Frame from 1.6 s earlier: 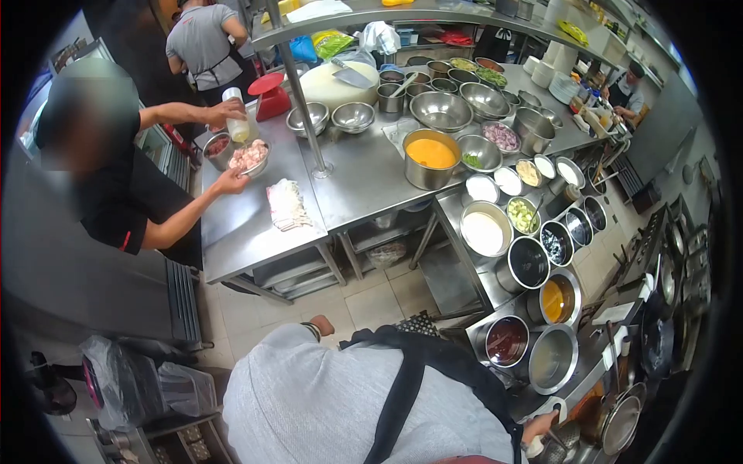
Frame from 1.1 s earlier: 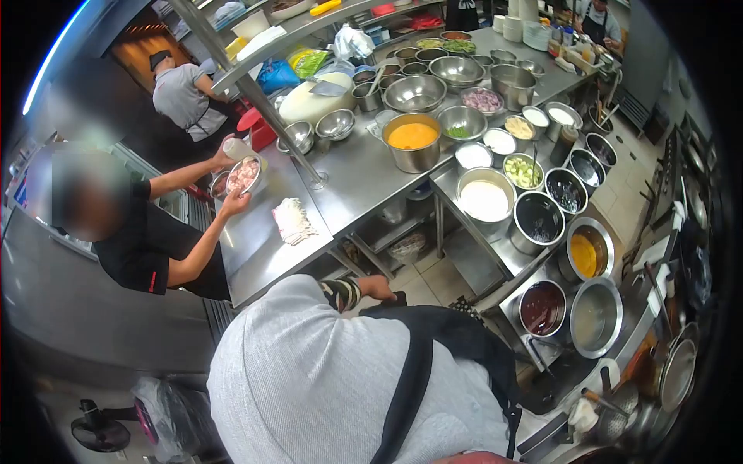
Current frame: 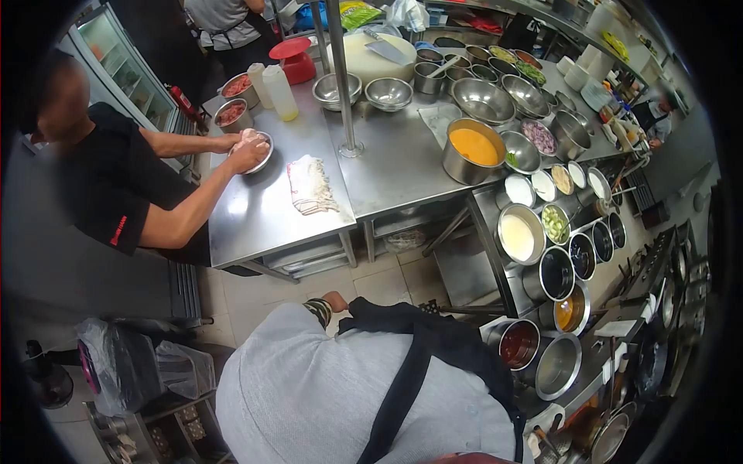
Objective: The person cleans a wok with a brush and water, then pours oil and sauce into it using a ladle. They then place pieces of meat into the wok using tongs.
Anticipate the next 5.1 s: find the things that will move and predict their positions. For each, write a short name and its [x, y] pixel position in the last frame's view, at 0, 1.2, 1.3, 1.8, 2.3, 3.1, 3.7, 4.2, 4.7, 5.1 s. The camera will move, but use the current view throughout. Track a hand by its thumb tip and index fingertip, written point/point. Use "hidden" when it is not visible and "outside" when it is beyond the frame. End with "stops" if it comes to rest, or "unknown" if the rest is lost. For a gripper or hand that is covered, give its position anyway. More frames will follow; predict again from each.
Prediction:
left hand: [350, 307]/[339, 307] [368, 301]/[378, 288] [376, 293]/[384, 283] [442, 325]/[443, 317] [520, 422]/[517, 418] [551, 447]/[547, 451] [539, 447]/[536, 448] [537, 459]/[534, 460] [551, 446]/[550, 445] [553, 430]/[553, 426]
right hand: [488, 376]/[491, 372] [456, 416]/[457, 417] [458, 420]/[458, 424] outside outside outside outside outside outside unknown

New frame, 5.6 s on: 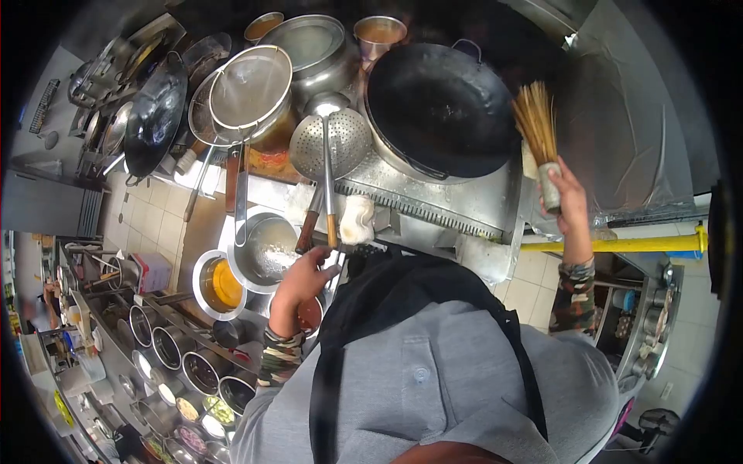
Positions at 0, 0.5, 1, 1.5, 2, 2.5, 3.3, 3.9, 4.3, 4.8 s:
bamboo wok brush: [541, 142] [521, 169] [523, 169] [525, 171] [524, 170] [556, 65] [453, 125] [527, 64] [484, 150] [456, 111]
left hand: [337, 268]/[327, 249] [342, 269]/[334, 250] [349, 271]/[339, 251] [347, 270]/[338, 251] [348, 270]/[339, 250] [344, 275]/[335, 255] [329, 279]/[324, 262] [321, 279]/[315, 263] [306, 281]/[303, 270] [326, 261]/[324, 249]
right hand: [551, 169]/[556, 157] [532, 195]/[537, 183] [536, 196]/[538, 186] [537, 199]/[538, 189] [537, 201]/[538, 190] [553, 95]/[562, 90] [476, 132]/[472, 130] [520, 88]/[525, 90] [503, 155]/[491, 144] [471, 110]/[478, 113]

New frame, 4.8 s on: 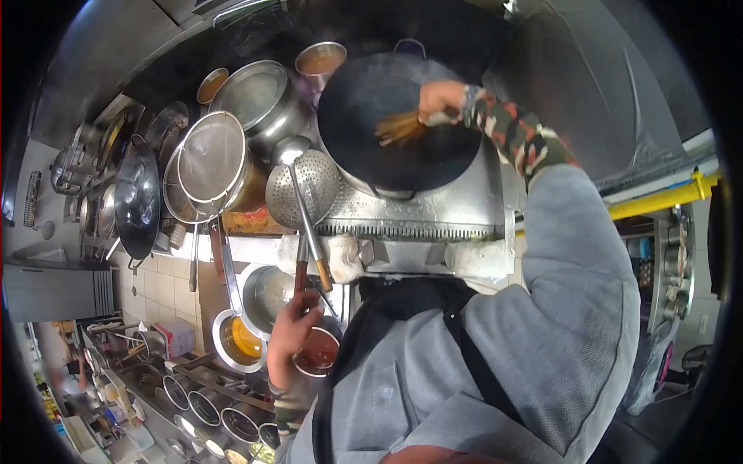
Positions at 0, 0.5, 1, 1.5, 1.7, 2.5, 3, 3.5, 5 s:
bamboo wok brush: [409, 125] [406, 129] [413, 111] [445, 88] [416, 105] [379, 140] [393, 169] [492, 212] hidden
left hand: [319, 308]/[316, 297] [339, 302]/[337, 286] [331, 310]/[327, 294] [328, 312]/[322, 295] [344, 303]/[339, 284] [330, 295]/[330, 276] [338, 299]/[338, 280] [352, 297]/[351, 287] [345, 344]/[342, 342]
right hand: [423, 119]/[432, 120] [427, 128]/[424, 121] [425, 128]/[426, 120] [451, 120]/[452, 110] [424, 123]/[429, 119] [399, 153]/[402, 141] [430, 171]/[421, 156] [482, 247]/[495, 232] [323, 390]/[310, 382]

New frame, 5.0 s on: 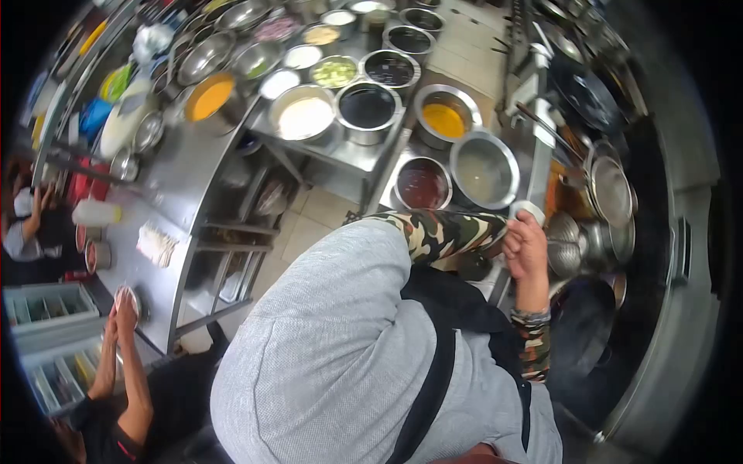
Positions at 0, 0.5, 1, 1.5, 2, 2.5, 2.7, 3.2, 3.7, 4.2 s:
folded white cloth with red trim: [156, 245] [156, 245] [156, 245] [156, 245] [201, 171] [505, 302] [525, 315] [540, 335] [579, 274] [538, 237]
fine mesh strainer with wire handle: [612, 190] [612, 190] [612, 190] [612, 190] [612, 190] [612, 190] [612, 190] [637, 190] [613, 181] [610, 184]
left hand: [494, 248]/[491, 243] [511, 182]/[510, 175] [431, 121]/[425, 128] [146, 244]/[144, 253] [199, 183]/[196, 175] [498, 301]/[509, 291] [562, 261]/[566, 244] [613, 182]/[612, 188] [587, 183]/[586, 185] [526, 175]/[540, 203]
right hand: [509, 226]/[517, 217] [525, 119]/[525, 122] [429, 119]/[428, 124] [463, 176]/[465, 177] [430, 203]/[433, 193] [520, 317]/[523, 307] [540, 342]/[543, 335] [570, 341]/[570, 335] [603, 265]/[601, 264] [567, 229]/[567, 227]

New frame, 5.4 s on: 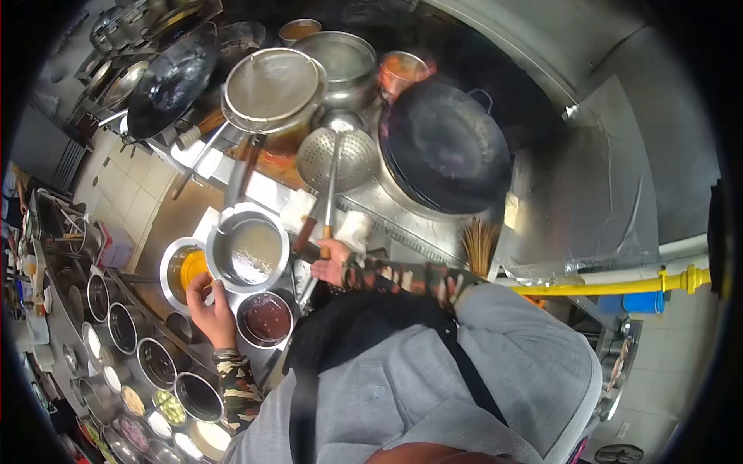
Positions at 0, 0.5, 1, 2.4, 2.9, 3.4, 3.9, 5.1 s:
fine mesh strainer with wire handle: [272, 85] [271, 84] [212, 21] [227, 62] [280, 82] [278, 83] [278, 83] [194, 61]
wide strainer with wooden handle: [272, 99] [268, 95] [219, 36] [237, 76] [275, 98] [270, 97] [270, 97] [188, 78]
steel ladle with wooden handle: [333, 180] [359, 157] [337, 106] [382, 139] [470, 184] [495, 195] [489, 167] [315, 123]
left hand: [216, 283]/[204, 274] [253, 147]/[264, 153] [213, 108]/[219, 110] [236, 141]/[241, 144] [282, 134]/[270, 122] [444, 211]/[444, 207] [251, 136]/[235, 123] [210, 146]/[208, 146]
right hand: [315, 237]/[315, 258] [353, 202]/[357, 198] [359, 145]/[360, 146] [412, 149]/[399, 157] [495, 207]/[482, 206] [501, 223]/[499, 217] [500, 206]/[498, 186] [331, 130]/[341, 133]

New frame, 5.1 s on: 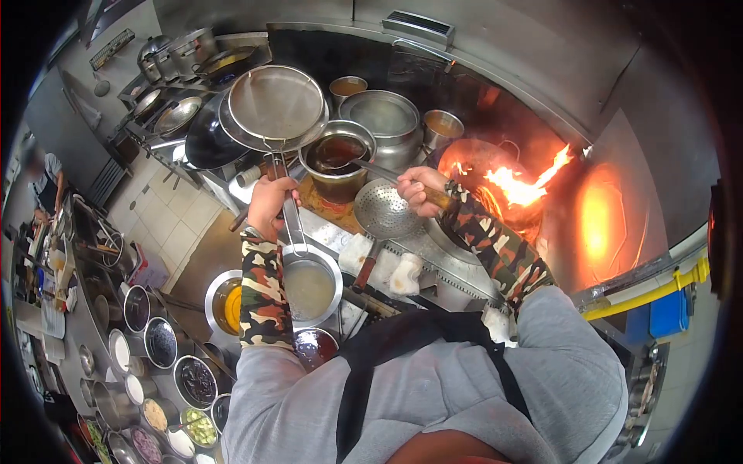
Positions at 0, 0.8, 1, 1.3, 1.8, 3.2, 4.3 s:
fine mesh strainer with wire handle: [275, 103] [312, 110] [329, 130] [347, 133] [343, 129] [311, 84] [344, 130]
wide strainer with wooden handle: [273, 117] [316, 123] [331, 144] [337, 144] [338, 142] [307, 101] [335, 143]
steel ladle with wooden handle: [381, 172] [449, 191] [475, 201] [510, 217] [528, 199] [405, 169] [527, 211]
left hand: [295, 180]/[292, 180] [323, 182]/[324, 181] [333, 198]/[335, 199] [323, 191]/[347, 198] [336, 195]/[337, 200] [318, 183]/[312, 180] [337, 199]/[335, 201]
right hand: [399, 178]/[408, 181] [472, 204]/[462, 206] [503, 221]/[492, 221] [536, 239]/[524, 237] [533, 243]/[537, 222] [429, 177]/[426, 183] [533, 249]/[533, 233]

